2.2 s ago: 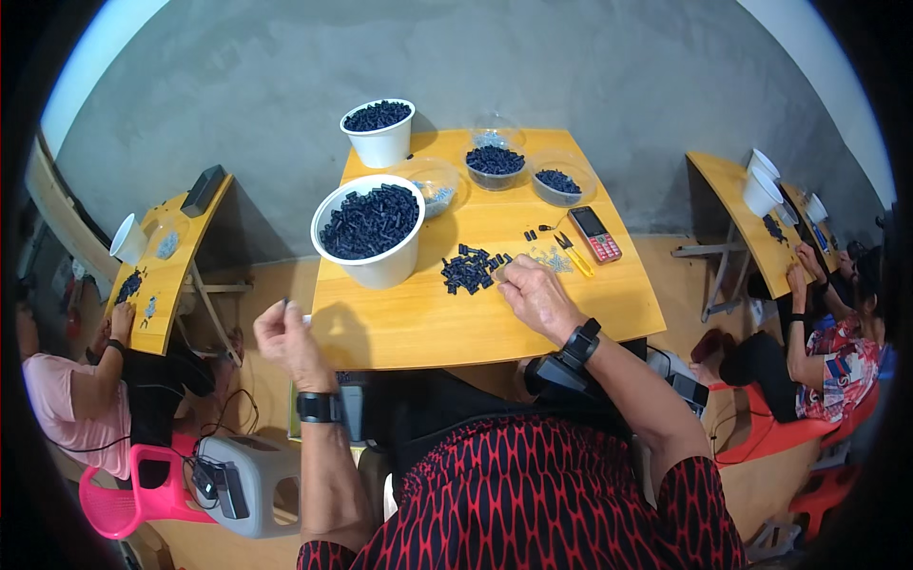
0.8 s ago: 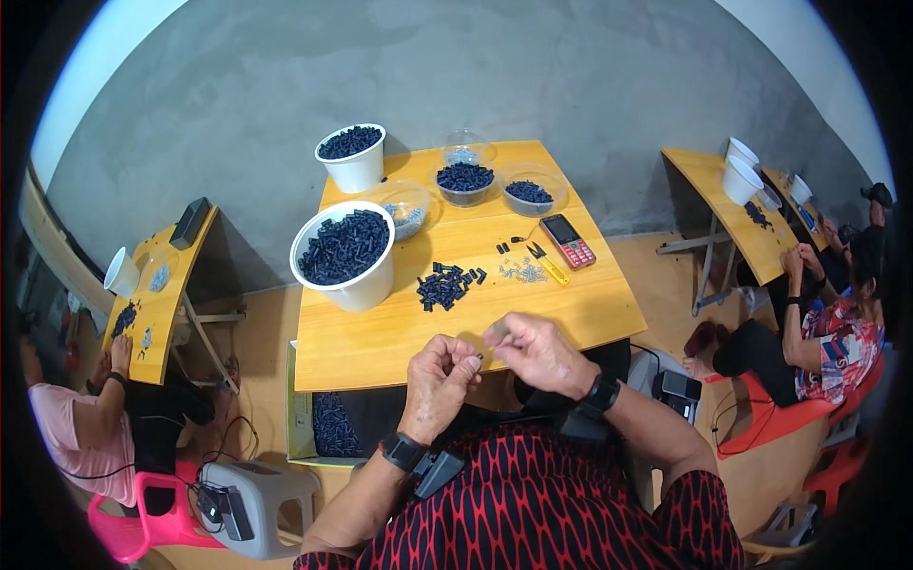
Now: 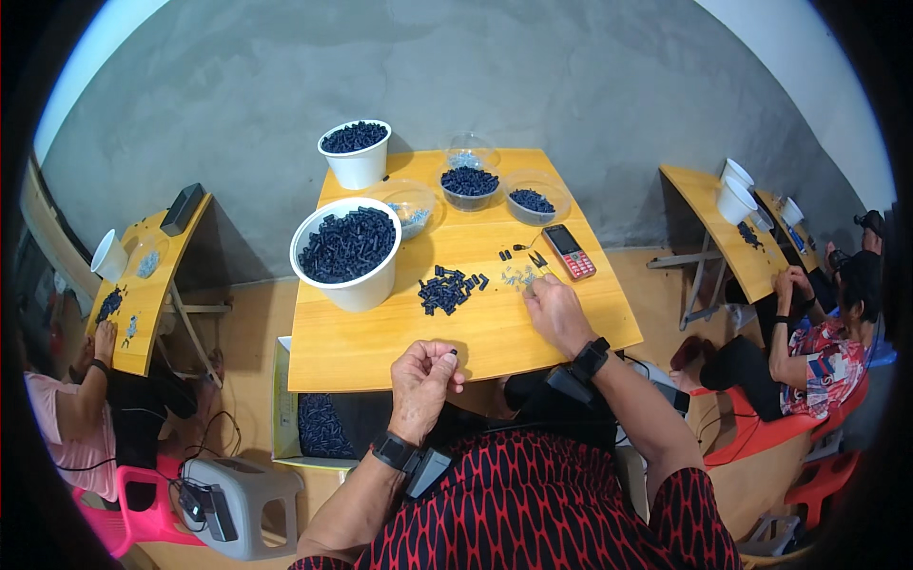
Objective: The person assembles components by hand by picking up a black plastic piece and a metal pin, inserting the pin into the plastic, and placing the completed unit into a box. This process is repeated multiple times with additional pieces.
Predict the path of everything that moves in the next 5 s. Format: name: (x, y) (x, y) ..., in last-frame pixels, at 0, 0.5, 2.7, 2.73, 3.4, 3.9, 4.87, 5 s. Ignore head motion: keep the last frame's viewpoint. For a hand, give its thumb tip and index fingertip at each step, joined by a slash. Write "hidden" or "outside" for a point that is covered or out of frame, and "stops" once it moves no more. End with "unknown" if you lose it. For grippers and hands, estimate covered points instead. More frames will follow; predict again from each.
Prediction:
small black plastic piece: hidden hidden hidden hidden (487, 318) (481, 327) (467, 347) (466, 348)
right hand: (531, 297)/(534, 296) (534, 308)/(528, 300) (487, 302)/(485, 299) (488, 297)/(485, 293) (498, 319)/(492, 314) (499, 323)/(495, 320) (475, 343)/(467, 345) (473, 342)/(466, 344)

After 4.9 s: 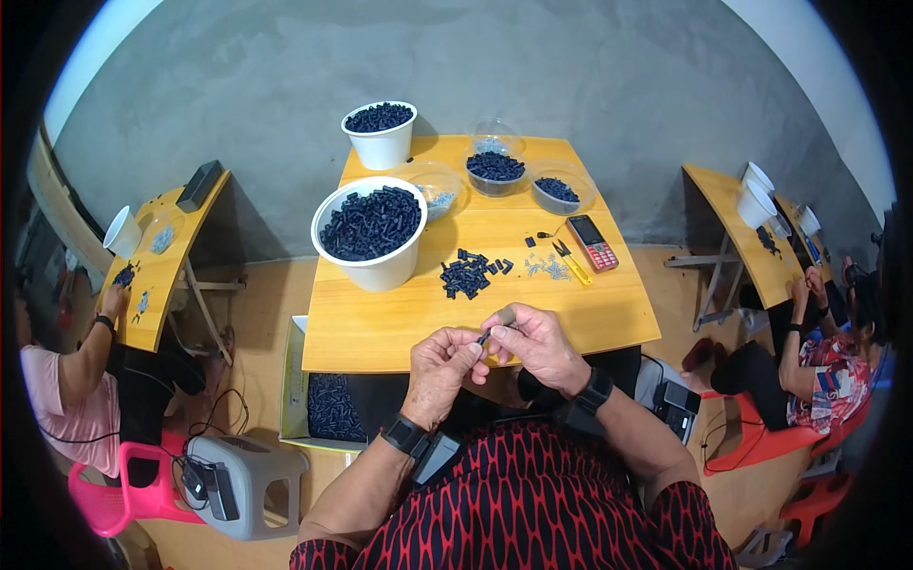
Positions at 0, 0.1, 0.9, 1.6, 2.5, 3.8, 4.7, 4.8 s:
left hand: (478, 345)/(481, 340) (478, 344)/(481, 339) (477, 343)/(477, 339) (478, 344)/(479, 342) (479, 352)/(487, 352) (277, 338)/(277, 341) (433, 327)/(433, 318) (472, 343)/(470, 335)
right hand: (496, 330)/(487, 331) (493, 329)/(486, 330) (490, 328)/(490, 327) (487, 336)/(489, 336) (487, 366)/(489, 344) (498, 293)/(497, 289) (510, 320)/(508, 316) (505, 333)/(504, 327)

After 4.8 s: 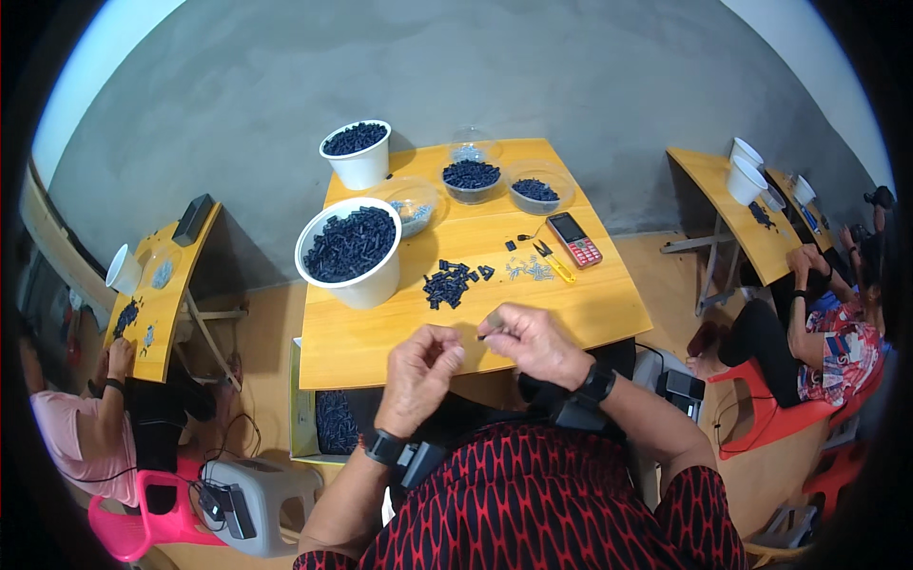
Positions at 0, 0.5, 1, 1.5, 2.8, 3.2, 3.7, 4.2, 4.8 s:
small black plastic piece: (481, 338) (475, 347) (453, 341) (464, 346) (469, 348) (468, 348) (469, 349) (463, 348) (437, 333)
left hand: (457, 351)/(455, 343) (475, 353)/(470, 352) (450, 344)/(451, 341) (461, 349)/(462, 343) (467, 353)/(467, 347) (467, 353)/(466, 347) (468, 354)/(468, 351) (463, 351)/(464, 348) (434, 337)/(433, 337)
right hand: (490, 338)/(488, 332) (527, 306)/(523, 302) (525, 285)/(524, 284) (529, 299)/(529, 295) (477, 345)/(485, 341) (480, 347)/(485, 342) (484, 347)/(481, 347) (477, 352)/(484, 353) (469, 307)/(466, 304)

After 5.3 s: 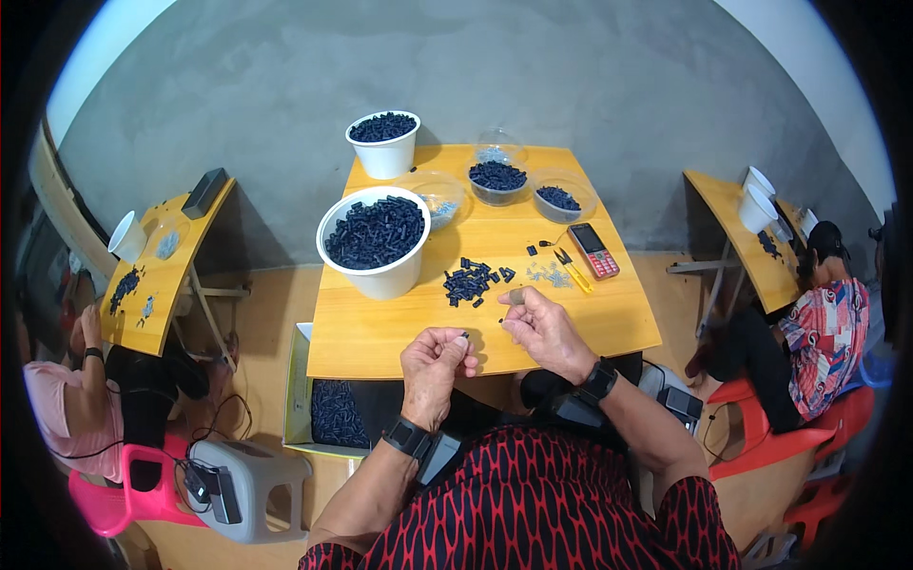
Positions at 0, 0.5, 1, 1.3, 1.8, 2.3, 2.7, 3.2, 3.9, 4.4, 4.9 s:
small black plastic piece: (465, 335) (480, 341) (480, 342) (480, 342) (483, 344) (490, 350) (489, 351) (384, 344) (275, 330) hidden hidden
small black plastic piece: (501, 321) (494, 332) (485, 335) (483, 338) (484, 341) (493, 347) hidden hidden hidden hidden hidden
small black plastic piece: hidden hidden hidden hidden hidden hidden hidden hidden (477, 302) (492, 313) (478, 344)
left hand: (462, 338)/(461, 337) (475, 344)/(477, 341) (475, 343)/(479, 342) (477, 343)/(479, 342) (481, 347)/(482, 345) (485, 354)/(489, 354) (484, 352)/(491, 354) (475, 350)/(478, 357) (280, 330)/(276, 332) (287, 342)/(285, 340) (469, 347)/(466, 341)
right hand: (509, 321)/(507, 317) (502, 333)/(495, 328) (494, 334)/(488, 329) (492, 334)/(489, 331) (492, 340)/(495, 344) (500, 357)/(499, 352) (492, 365)/(497, 351) (483, 367)/(485, 356) (491, 304)/(488, 301) (501, 316)/(501, 311) (485, 345)/(485, 344)

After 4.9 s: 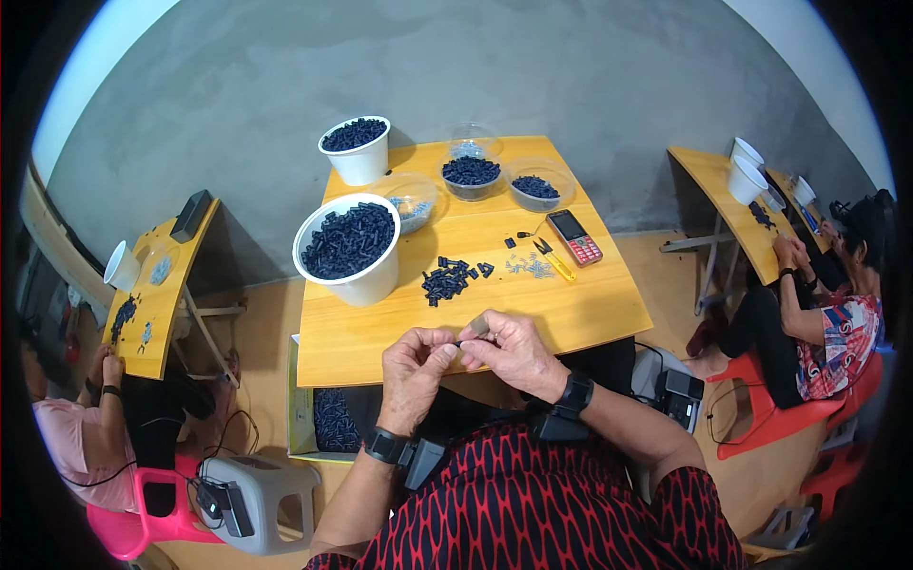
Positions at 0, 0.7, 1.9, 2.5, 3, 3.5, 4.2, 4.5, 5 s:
small black plastic piece: (458, 343) hidden (442, 342) (454, 345) (460, 347) (462, 350) (458, 350) (461, 355) (422, 335)
small metal pin: hidden hidden hidden (499, 318) (462, 339) (463, 347) hidden hidden hidden
left hand: (449, 346)/(446, 341) (444, 343)/(446, 337) (450, 347)/(440, 342) (455, 349)/(453, 345) (460, 350)/(454, 345) (464, 356)/(456, 353) (460, 355)/(451, 350) (462, 356)/(455, 352) (427, 340)/(422, 336)
right hand: (465, 344)/(466, 342) (550, 281)/(548, 276) (536, 285)/(541, 286) (505, 317)/(508, 310) (475, 340)/(477, 328) (477, 351)/(475, 341) (472, 355)/(474, 352) (474, 358)/(476, 360) (487, 286)/(484, 281)

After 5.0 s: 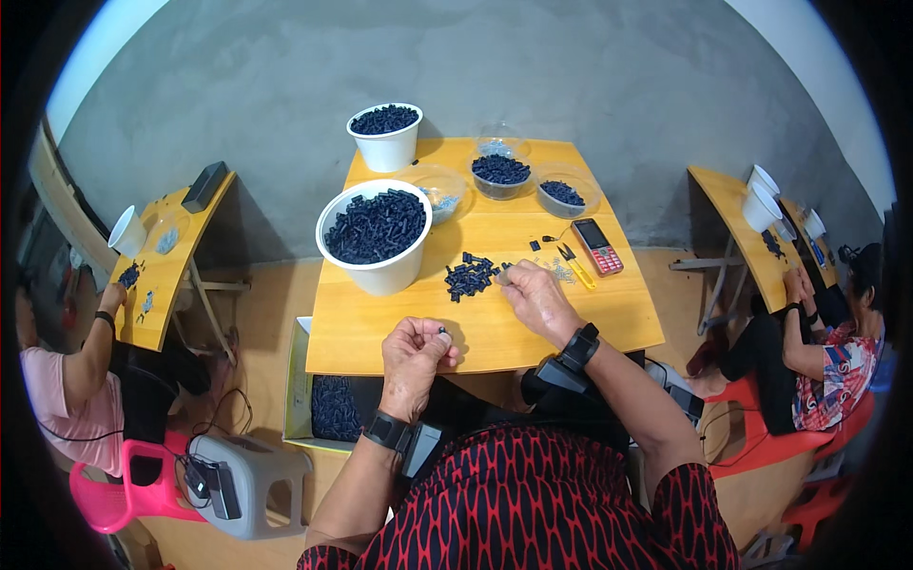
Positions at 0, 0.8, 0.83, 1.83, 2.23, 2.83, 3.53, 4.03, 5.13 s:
small black plastic piece: (442, 329) (453, 331) (455, 332) (475, 342) (476, 344) stops
small black plastic piece: hidden (499, 305) (498, 307) (480, 335) (480, 336) (482, 336) (480, 343) (479, 344) hidden
left hand: (447, 335)/(442, 331) (456, 336)/(451, 329) (458, 337)/(453, 330) (477, 347)/(477, 343) (477, 348)/(477, 344) (478, 351)/(479, 344) (477, 354)/(476, 349) (474, 353)/(475, 350) (474, 350)/(482, 355)
right hand: (510, 286)/(507, 280) (507, 306)/(508, 303) (508, 307)/(509, 304) (489, 336)/(483, 329) (488, 336)/(482, 333) (491, 336)/(482, 331) (488, 344)/(490, 348) (491, 351)/(483, 338) (485, 366)/(491, 351)

